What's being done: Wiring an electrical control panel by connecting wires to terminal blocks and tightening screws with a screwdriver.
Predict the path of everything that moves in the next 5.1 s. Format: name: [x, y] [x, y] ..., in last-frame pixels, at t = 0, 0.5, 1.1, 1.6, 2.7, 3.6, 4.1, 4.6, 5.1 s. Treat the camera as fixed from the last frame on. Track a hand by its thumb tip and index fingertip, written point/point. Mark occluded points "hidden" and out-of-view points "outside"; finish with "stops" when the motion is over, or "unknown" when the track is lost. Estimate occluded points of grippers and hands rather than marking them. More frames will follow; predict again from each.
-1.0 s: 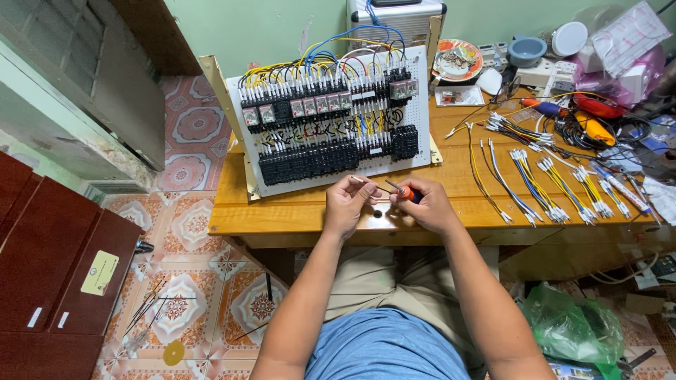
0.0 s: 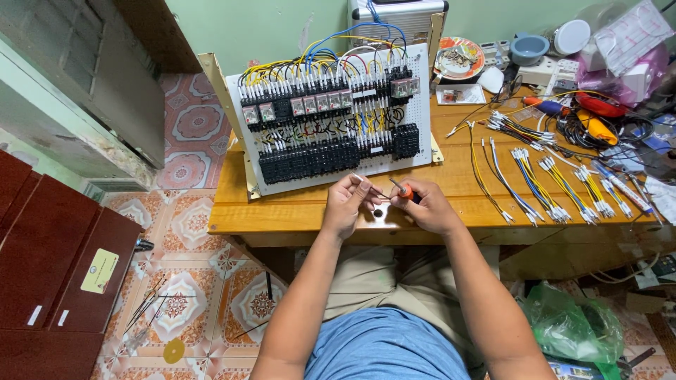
orange and blue screwdriver: [406, 191] [406, 190] [406, 189] [406, 190] [571, 117] [577, 107] [491, 117] [425, 98] [416, 101]
left hand: [369, 179]/[370, 185] [370, 179]/[373, 186] [363, 176]/[368, 182] [362, 175]/[363, 178] [373, 184]/[374, 180] [376, 186]/[377, 184] [397, 137]/[395, 131] [390, 125]/[399, 117] [397, 122]/[397, 120]
right hand: [391, 199]/[394, 201] [392, 197]/[394, 198] [392, 196]/[394, 196] [391, 197]/[393, 195] [548, 123]/[555, 127] [564, 118]/[572, 108] [497, 121]/[502, 110] [428, 102]/[428, 99] [422, 106]/[418, 105]

